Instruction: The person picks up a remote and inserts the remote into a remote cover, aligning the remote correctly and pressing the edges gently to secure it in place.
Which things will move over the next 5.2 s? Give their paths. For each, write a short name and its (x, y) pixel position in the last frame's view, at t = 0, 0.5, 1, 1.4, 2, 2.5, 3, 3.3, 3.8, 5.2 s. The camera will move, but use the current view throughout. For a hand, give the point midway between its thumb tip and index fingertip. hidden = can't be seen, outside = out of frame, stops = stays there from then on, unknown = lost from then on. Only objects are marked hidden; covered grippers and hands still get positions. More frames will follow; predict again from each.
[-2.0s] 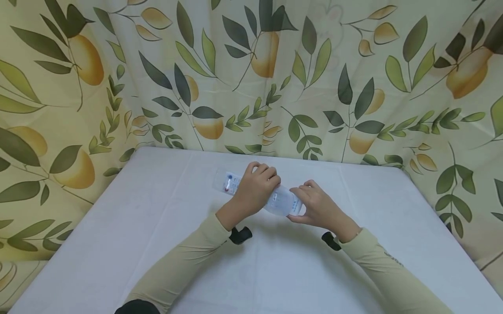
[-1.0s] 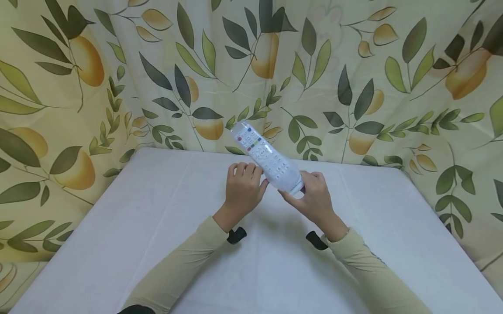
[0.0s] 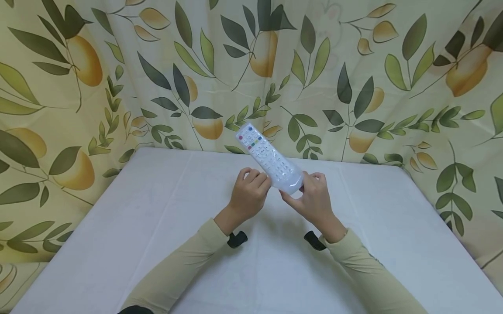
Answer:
white remote control: (268, 158) (267, 164) (264, 171) (264, 175) (262, 178) (263, 177) (263, 182) (264, 184) (262, 189) (270, 160)
translucent remote cover: (270, 160) (270, 166) (266, 174) (265, 177) (264, 179) (264, 178) (265, 183) (265, 185) (262, 189) (270, 161)
left hand: (279, 181) (275, 180) (267, 168) (266, 170) (271, 178) (273, 176) (274, 181) (276, 184) (281, 185) (275, 175)
right hand: (295, 182) (295, 184) (299, 189) (299, 187) (302, 188) (302, 181) (300, 188) (298, 192) (297, 195) (303, 176)

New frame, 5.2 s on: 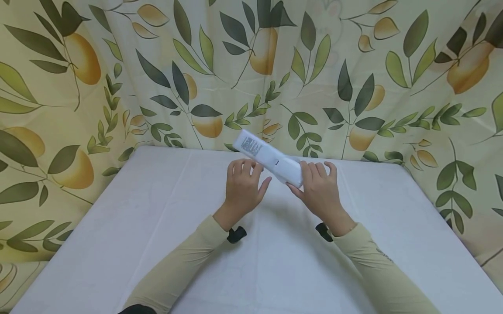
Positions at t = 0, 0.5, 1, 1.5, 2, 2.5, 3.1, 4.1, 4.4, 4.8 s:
white remote control: (270, 159) (264, 151) (265, 151) (264, 153) (259, 171) (256, 183) (256, 192) (257, 191) (261, 184) (261, 182)
translucent remote cover: (270, 160) (264, 152) (265, 152) (264, 153) (260, 171) (257, 183) (257, 191) (258, 191) (262, 186) (262, 185)
left hand: (275, 173) (274, 172) (281, 177) (281, 180) (274, 170) (277, 174) (278, 180) (281, 182) (280, 185) (273, 182)
right hand: (303, 174) (297, 174) (296, 174) (294, 174) (294, 182) (290, 189) (293, 197) (293, 195) (299, 187) (299, 185)

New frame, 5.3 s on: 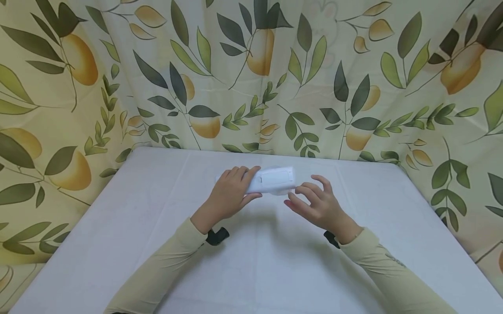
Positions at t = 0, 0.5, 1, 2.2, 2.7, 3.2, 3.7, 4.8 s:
white remote control: (256, 181) (257, 184) (258, 183) (255, 191) (256, 194) (255, 196) (254, 200) (257, 208)
translucent remote cover: (259, 185) (259, 187) (260, 187) (258, 195) (258, 195) (257, 196) (256, 200) (259, 207)
left hand: (269, 182) (271, 184) (268, 184) (266, 193) (265, 195) (267, 196) (266, 201) (267, 209)
right hand: (297, 197) (298, 196) (298, 198) (307, 206) (309, 205) (303, 206) (302, 211) (303, 211)

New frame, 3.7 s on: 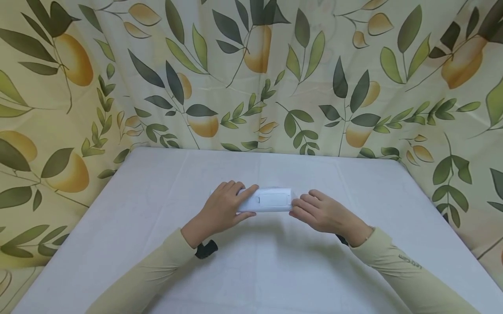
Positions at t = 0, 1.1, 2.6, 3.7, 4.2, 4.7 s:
white remote control: (253, 200) (256, 207) (255, 209) (255, 210) (234, 201) (245, 202)
translucent remote cover: (255, 200) (258, 207) (257, 209) (257, 210) (235, 201) (247, 202)
left hand: (265, 201) (266, 209) (264, 209) (263, 212) (244, 203) (255, 204)
right hand: (301, 211) (302, 211) (311, 213) (306, 218) (326, 195) (298, 204)

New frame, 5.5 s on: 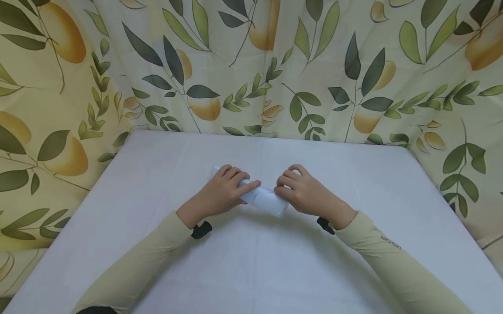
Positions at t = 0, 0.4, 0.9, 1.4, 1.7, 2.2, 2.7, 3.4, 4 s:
white remote control: (250, 193) (251, 192) (253, 193) (257, 196) (257, 199) (255, 196) (256, 196) (260, 189) (252, 186)
translucent remote cover: (252, 193) (253, 192) (254, 193) (257, 196) (258, 199) (256, 196) (258, 196) (262, 189) (253, 186)
left hand: (261, 194) (264, 194) (266, 195) (268, 198) (269, 201) (269, 198) (271, 193) (275, 189) (265, 186)
right hand: (287, 194) (289, 188) (291, 189) (291, 206) (293, 205) (294, 190) (301, 194) (308, 177) (302, 182)

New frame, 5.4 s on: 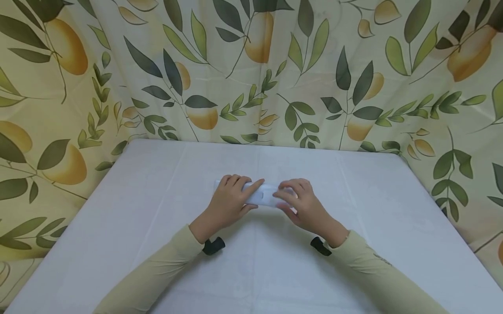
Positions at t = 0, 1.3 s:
white remote control: (256, 194) (258, 158)
translucent remote cover: (256, 194) (258, 158)
left hand: (269, 194) (245, 160)
right hand: (282, 201) (289, 161)

